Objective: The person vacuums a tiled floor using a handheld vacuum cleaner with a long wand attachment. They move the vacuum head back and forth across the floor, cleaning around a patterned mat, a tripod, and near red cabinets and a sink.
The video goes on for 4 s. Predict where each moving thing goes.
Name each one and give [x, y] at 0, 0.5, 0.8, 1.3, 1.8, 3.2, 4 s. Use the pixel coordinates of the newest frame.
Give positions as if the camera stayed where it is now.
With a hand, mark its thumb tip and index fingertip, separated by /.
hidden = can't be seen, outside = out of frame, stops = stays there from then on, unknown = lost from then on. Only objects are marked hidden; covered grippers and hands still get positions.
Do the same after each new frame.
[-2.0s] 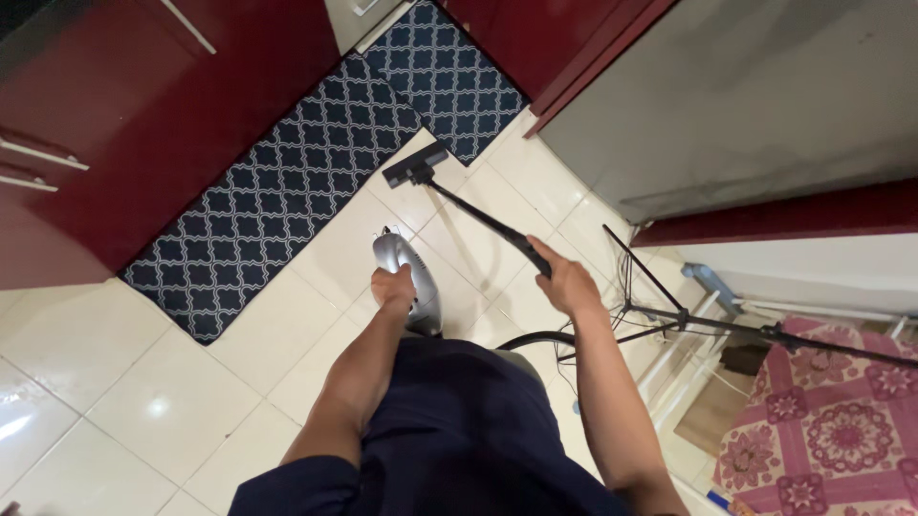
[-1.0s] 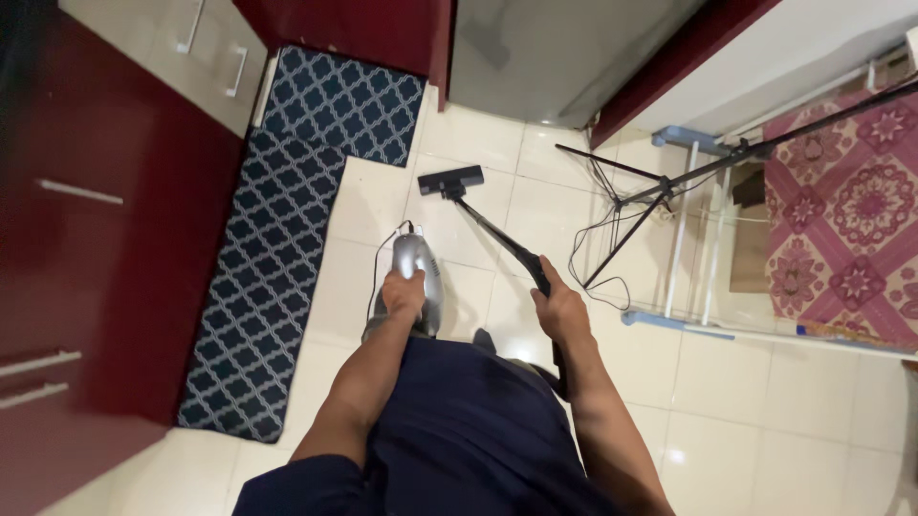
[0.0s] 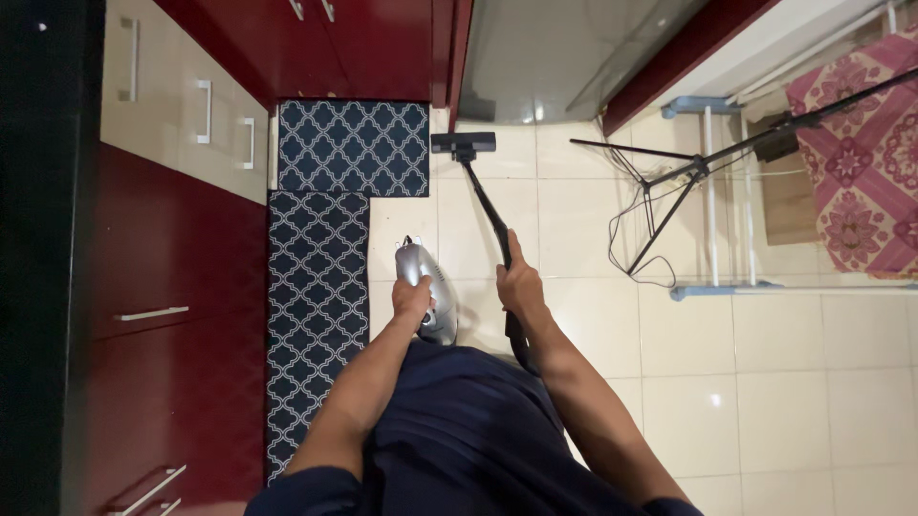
silver handheld vacuum body: [426, 288] [423, 289] [431, 287] [423, 290] [426, 289] [416, 294] [445, 278]
black vacuum wand with floor head: [489, 211] [479, 241] [471, 228] [470, 220] [480, 231] [482, 216] [514, 219]
left hand: [428, 277]/[426, 284] [424, 278]/[420, 284] [433, 281]/[428, 285] [424, 284]/[423, 288] [430, 282]/[427, 288] [416, 284]/[416, 293] [449, 268]/[444, 273]
right hand: [501, 265]/[515, 228] [484, 300]/[500, 259] [472, 283]/[489, 246] [470, 263]/[486, 228] [488, 281]/[504, 244] [490, 261]/[501, 225] [522, 270]/[539, 239]

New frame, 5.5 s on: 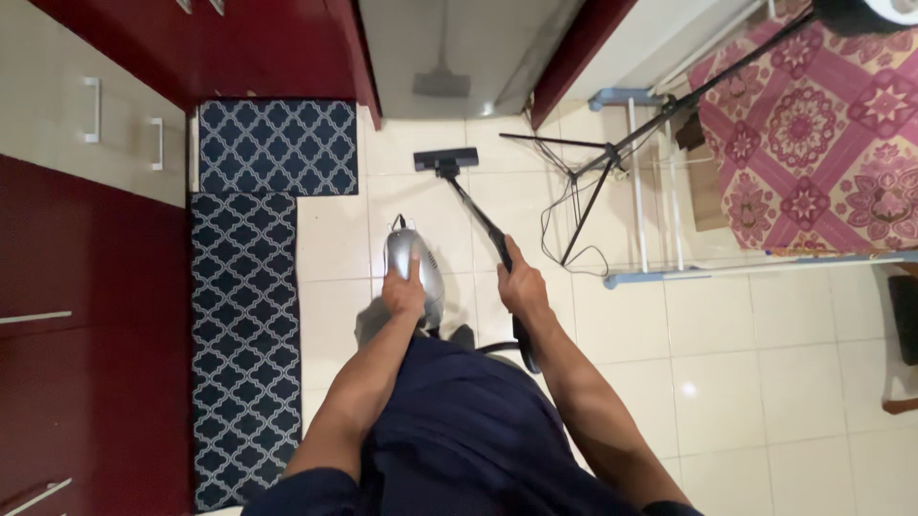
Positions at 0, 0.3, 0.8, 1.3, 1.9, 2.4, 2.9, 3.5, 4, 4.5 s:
silver handheld vacuum body: [415, 277] [428, 261] [419, 202] [432, 217] [431, 231] [418, 195] [435, 235] [402, 294] [420, 237] [427, 133]
black vacuum wand with floor head: [482, 219] [488, 183] [474, 134] [495, 163] [508, 158] [498, 131] [504, 186] [496, 184] [487, 159] [473, 121]
left hand: [419, 255]/[400, 268] [427, 237]/[424, 257] [426, 174]/[417, 197] [438, 188]/[421, 199] [434, 200]/[428, 227] [425, 164]/[413, 180] [440, 207]/[421, 211] [396, 278]/[395, 297] [418, 214]/[414, 231] [443, 109]/[438, 124]
right hand: [501, 266]/[511, 235] [503, 230]/[514, 201] [487, 181]/[501, 149] [512, 216]/[526, 185] [524, 204]/[537, 176] [513, 183]/[526, 155] [516, 241]/[528, 209] [502, 220]/[512, 186] [495, 199]/[504, 170] [476, 168]/[494, 143]

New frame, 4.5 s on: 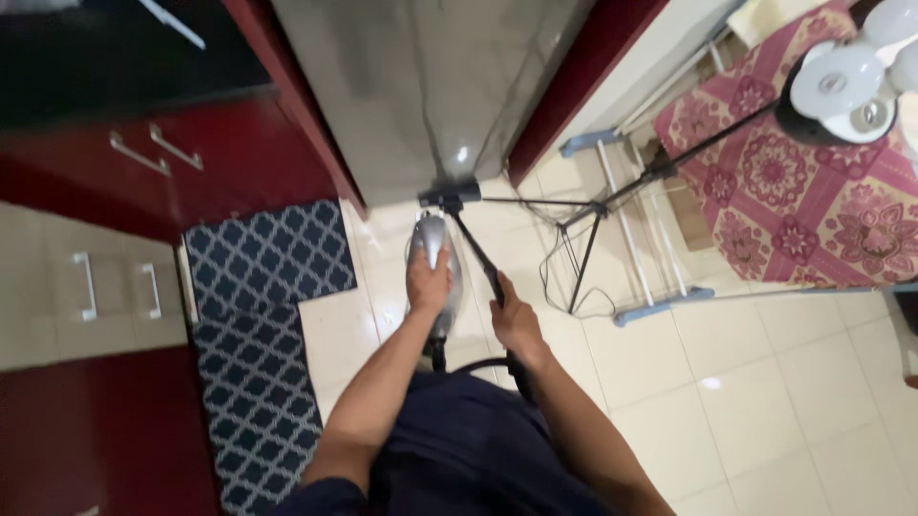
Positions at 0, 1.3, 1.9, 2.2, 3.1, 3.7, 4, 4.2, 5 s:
silver handheld vacuum body: [436, 269] [490, 362] [445, 314] [445, 302] [470, 332] [508, 376] [513, 369] [508, 356] [435, 315]
black vacuum wand with floor head: [479, 254] [525, 300] [496, 254] [491, 267] [513, 271] [551, 331] [556, 323] [543, 309] [479, 248]
left hand: [448, 246]/[444, 257] [493, 342]/[460, 323] [445, 286]/[414, 271] [446, 271]/[417, 255] [466, 303]/[433, 288] [508, 351]/[470, 335] [512, 345]/[476, 329] [508, 331]/[474, 314] [428, 285]/[397, 275]
right hand: [492, 301]/[503, 270] [544, 349]/[549, 312] [513, 302]/[518, 268] [506, 319]/[511, 281] [526, 328]/[529, 290] [569, 388]/[564, 346] [575, 384]/[568, 344] [557, 368]/[554, 327] [494, 300]/[499, 265]

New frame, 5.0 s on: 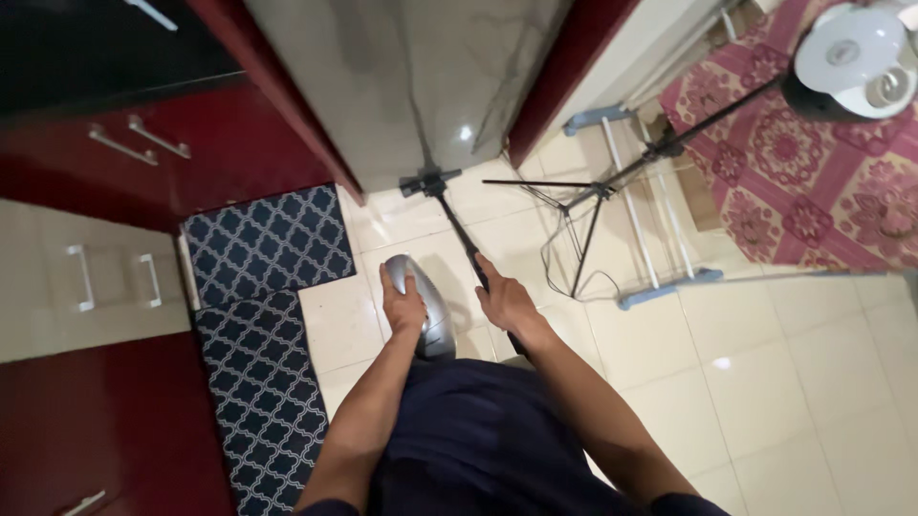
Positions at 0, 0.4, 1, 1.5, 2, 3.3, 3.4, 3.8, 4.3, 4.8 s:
silver handheld vacuum body: [420, 304] [454, 301] [543, 338] [535, 354] [468, 356] [461, 341] [461, 338] [462, 331] [470, 331] [477, 333]
black vacuum wand with floor head: [462, 235] [489, 236] [571, 272] [548, 261] [501, 257] [510, 277] [508, 277] [508, 249] [515, 258] [517, 258]
left hand: [412, 274]/[381, 264] [450, 270]/[417, 259] [534, 316]/[495, 311] [524, 331]/[486, 329] [457, 333]/[421, 328] [454, 312]/[421, 302] [454, 310]/[421, 300] [454, 305]/[420, 295] [464, 302]/[430, 294] [471, 305]/[436, 297]
right hand: [478, 289]/[483, 252] [511, 295]/[512, 255] [598, 320]/[586, 282] [569, 298]/[560, 261] [522, 300]/[520, 262] [526, 325]/[530, 287] [526, 326]/[529, 288] [531, 293]/[534, 258] [533, 301]/[538, 262] [541, 303]/[542, 267]

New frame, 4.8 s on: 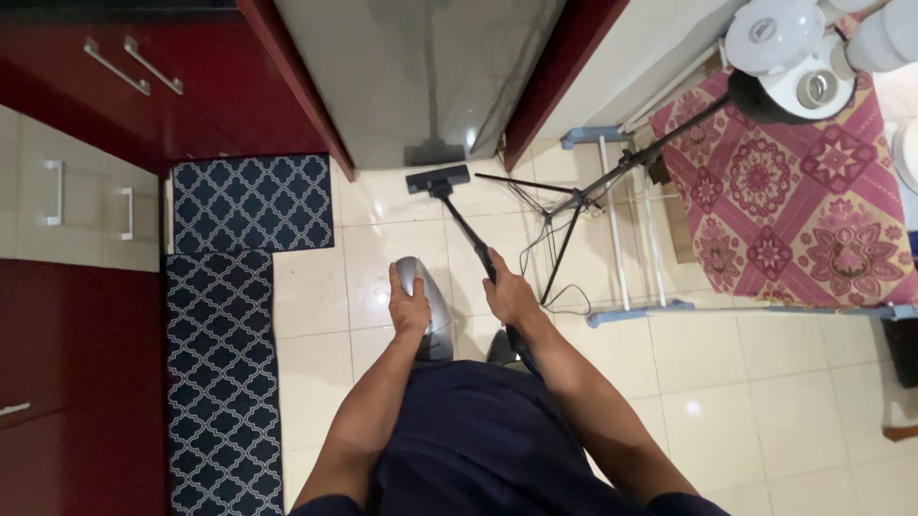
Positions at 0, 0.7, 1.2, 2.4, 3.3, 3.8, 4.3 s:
silver handheld vacuum body: [423, 305] [417, 309] [408, 306] [358, 323] [353, 330] [345, 327] [346, 328]
black vacuum wand with floor head: [470, 234] [467, 231] [454, 224] [407, 233] [391, 248] [385, 240] [366, 257]
left hand: [420, 276]/[390, 264] [411, 280]/[379, 270] [403, 277]/[372, 266] [346, 293]/[318, 283] [344, 298]/[317, 289] [335, 297]/[307, 288] [334, 298]/[306, 288]
right hand: [486, 281]/[494, 247] [481, 278]/[490, 244] [468, 269]/[478, 235] [414, 276]/[428, 244] [400, 301]/[413, 266] [394, 286]/[407, 250] [371, 305]/[384, 267]

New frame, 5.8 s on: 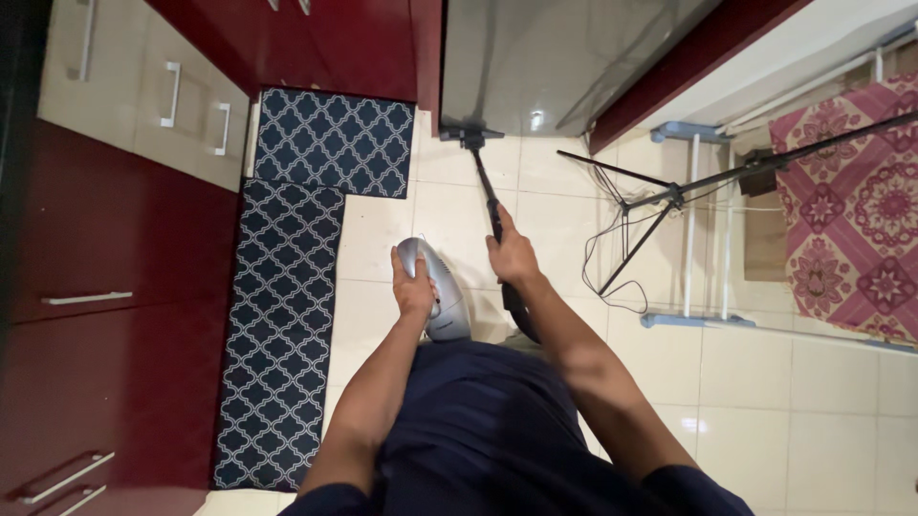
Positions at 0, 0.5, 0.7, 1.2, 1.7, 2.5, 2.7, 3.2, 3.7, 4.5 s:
silver handheld vacuum body: [433, 288] [432, 300] [430, 307] [452, 348] [472, 376] [485, 305] [490, 302] [536, 346] [552, 384] [570, 370]
black vacuum wand with floor head: [489, 196] [488, 228] [485, 235] [494, 280] [542, 357] [565, 253] [573, 249] [625, 324] [656, 342] [658, 346]
left hand: [422, 258]/[392, 247] [421, 268]/[390, 258] [419, 278]/[387, 266] [452, 321]/[427, 294] [485, 348]/[461, 317] [495, 274]/[469, 247] [502, 270]/[475, 243] [549, 317]/[520, 289] [562, 358]/[531, 330] [585, 343]/[555, 314]
right hand: [488, 237]/[505, 205] [490, 286]/[503, 245] [482, 288]/[495, 251] [502, 334]/[514, 298] [543, 420]/[565, 390] [564, 307]/[587, 279] [573, 306]/[593, 277] [628, 390]/[646, 359] [665, 392]/[675, 359] [663, 409]/[679, 379]

